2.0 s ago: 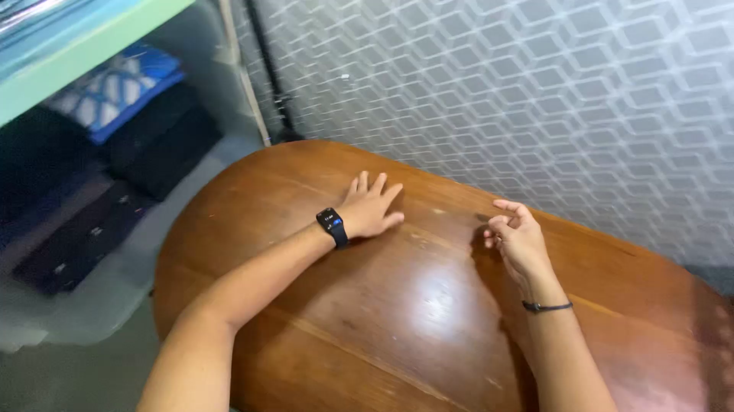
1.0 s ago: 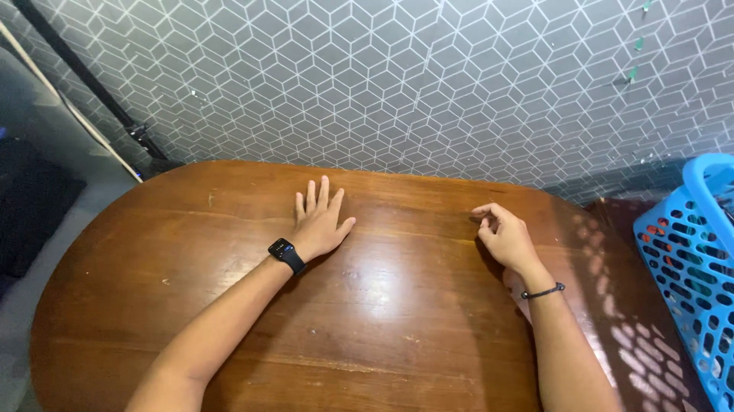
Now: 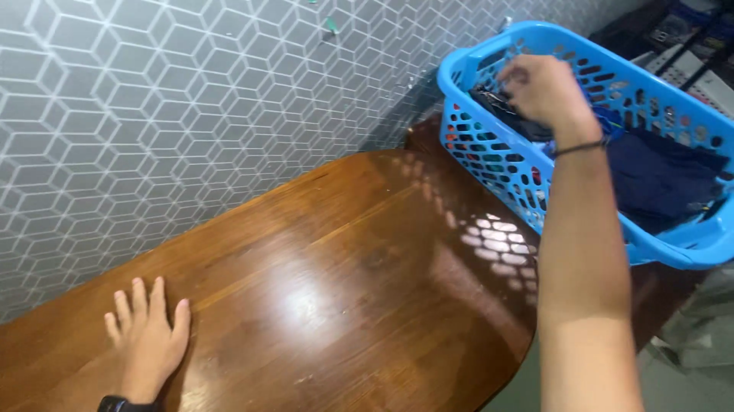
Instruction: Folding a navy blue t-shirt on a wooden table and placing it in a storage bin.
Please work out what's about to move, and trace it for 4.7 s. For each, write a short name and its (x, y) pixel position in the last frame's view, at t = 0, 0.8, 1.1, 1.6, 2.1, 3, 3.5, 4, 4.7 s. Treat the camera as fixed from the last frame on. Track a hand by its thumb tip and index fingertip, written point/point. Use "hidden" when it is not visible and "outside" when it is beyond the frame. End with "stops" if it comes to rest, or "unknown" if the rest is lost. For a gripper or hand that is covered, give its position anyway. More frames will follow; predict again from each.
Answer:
navy blue t-shirt: (659, 177) (659, 177) (627, 169) (626, 170) (251, 138) (132, 333) (110, 383) (169, 353) (157, 358)
left hand: (186, 305)/(157, 279) (172, 298)/(145, 272) (169, 301)/(139, 275) (169, 301)/(139, 275) (209, 283)/(198, 239) outside outside (125, 402)/(61, 361) (26, 347)/(12, 336)
right hand: (514, 91)/(501, 77) (593, 182)/(605, 163) (608, 188)/(607, 191) (612, 143)/(632, 124) (292, 145)/(298, 115) outside (141, 268)/(125, 269) (155, 237)/(148, 250) (134, 291)/(91, 265)

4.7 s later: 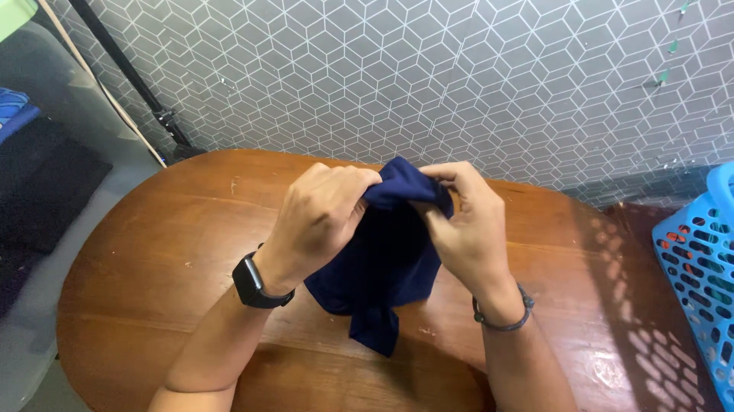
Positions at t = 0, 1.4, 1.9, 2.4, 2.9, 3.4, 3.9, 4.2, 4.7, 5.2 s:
navy blue t-shirt: (381, 254) (390, 225) (328, 242) (336, 205) (386, 244) (426, 211) (428, 230) (426, 205) (473, 187) (483, 186)
left hand: (367, 193)/(377, 182) (361, 161)/(365, 161) (284, 145)/(308, 159) (279, 113)/(267, 116) (402, 227)/(410, 194) (273, 130)/(271, 117) (344, 181)/(347, 156) (391, 297)/(418, 243) (395, 207)/(377, 141) (304, 130)/(276, 130)
right hand: (420, 201)/(419, 168) (482, 154)/(494, 140) (378, 217)/(415, 152) (454, 168)/(442, 161) (409, 218)/(443, 230) (623, 162)/(621, 187) (355, 252)/(332, 226) (383, 221)/(375, 190) (527, 182)/(479, 148) (561, 173)/(520, 147)

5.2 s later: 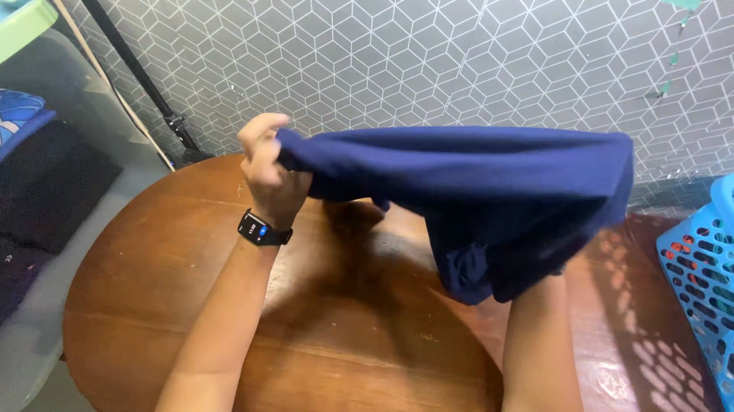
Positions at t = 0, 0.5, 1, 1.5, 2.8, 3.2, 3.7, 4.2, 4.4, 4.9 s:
navy blue t-shirt: (482, 192) (424, 213) (442, 229) (419, 234) (490, 262) (435, 259) (434, 236) (484, 221) (475, 221) (455, 204)
left hand: (309, 137)/(282, 136) (342, 164)/(339, 149) (348, 205)/(364, 182) (382, 222)/(365, 212) (409, 255)/(426, 202) (367, 187)/(374, 165) (362, 192)/(364, 161) (403, 227)/(412, 175) (410, 234)/(406, 196) (283, 136)/(288, 130)
right hand: (560, 181)/(519, 156) (476, 158)/(478, 157) (374, 255)/(369, 242) (386, 225)/(373, 204) (414, 253)/(402, 194) (398, 245)/(405, 189) (408, 195)/(421, 167) (423, 201)/(433, 179) (404, 213)/(417, 193) (429, 207)/(443, 191)

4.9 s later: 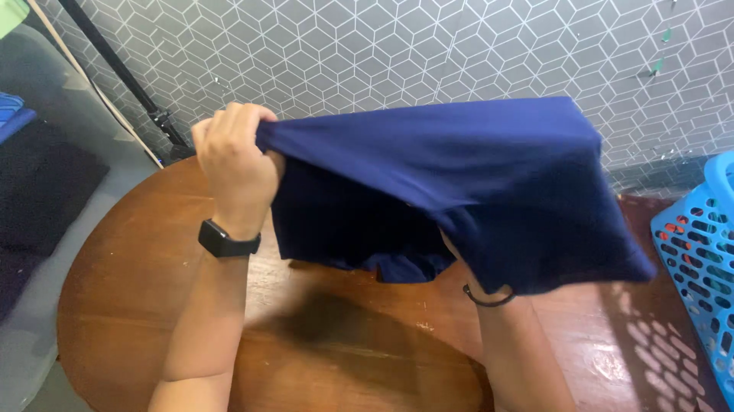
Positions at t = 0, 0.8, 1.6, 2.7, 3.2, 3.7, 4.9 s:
navy blue t-shirt: (447, 192) (443, 197) (458, 192) (462, 210) (337, 396) (365, 373) (372, 307)
left hand: (271, 128)/(275, 121) (255, 120)/(252, 122) (252, 127)/(250, 112) (188, 128)/(196, 130) unknown
right hand: (421, 196)/(435, 180) (460, 196)/(473, 190) (511, 149)/(536, 152) (706, 197)/(728, 206) (702, 285)/outside (683, 326)/(721, 290) (512, 203)/(518, 203)

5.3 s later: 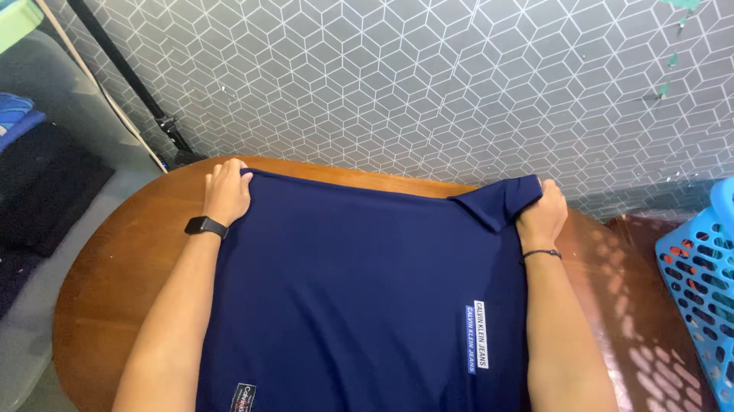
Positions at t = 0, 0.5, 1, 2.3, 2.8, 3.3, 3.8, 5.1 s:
left hand: (250, 176)/(244, 169) (301, 187)/(286, 177) (298, 203)/(286, 184) (268, 173)/(267, 171) (258, 167)/(258, 160) (300, 181)/(292, 166) (312, 209)/(302, 184) (389, 212)/(384, 186)
right hand: (527, 184)/(534, 190) (501, 196)/(519, 181) (491, 201)/(497, 203) (508, 198)/(515, 194) (507, 180)/(516, 173) (530, 208)/(550, 193) (533, 236)/(550, 233) (480, 214)/(490, 200)

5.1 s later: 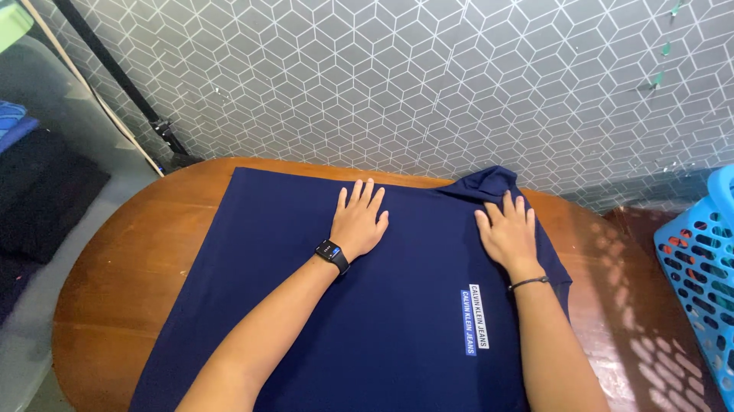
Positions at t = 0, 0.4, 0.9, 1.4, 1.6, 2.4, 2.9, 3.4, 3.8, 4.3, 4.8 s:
navy blue t-shirt: (367, 304) (367, 304) (367, 304) (367, 304) (367, 304) (364, 301) (370, 305) (368, 322) (367, 331) stops
left hand: (385, 215)/(380, 189) (401, 225)/(397, 198) (413, 244)/(413, 212) (413, 243)/(413, 213) (412, 243)/(413, 213) (279, 177)/(282, 173) (260, 189)/(260, 179) (200, 239)/(207, 226) (182, 276)/(193, 262) (196, 248)/(195, 241) (210, 233)/(209, 225)
right hand: (477, 215)/(486, 200) (460, 212)/(478, 219) (454, 220)/(460, 208) (486, 211)/(503, 194) (487, 211)/(503, 196) (497, 198)/(497, 179) (545, 187)/(532, 188) (598, 252)/(582, 255) (597, 306)/(586, 316) (559, 276)/(564, 267) (552, 265)/(557, 254)

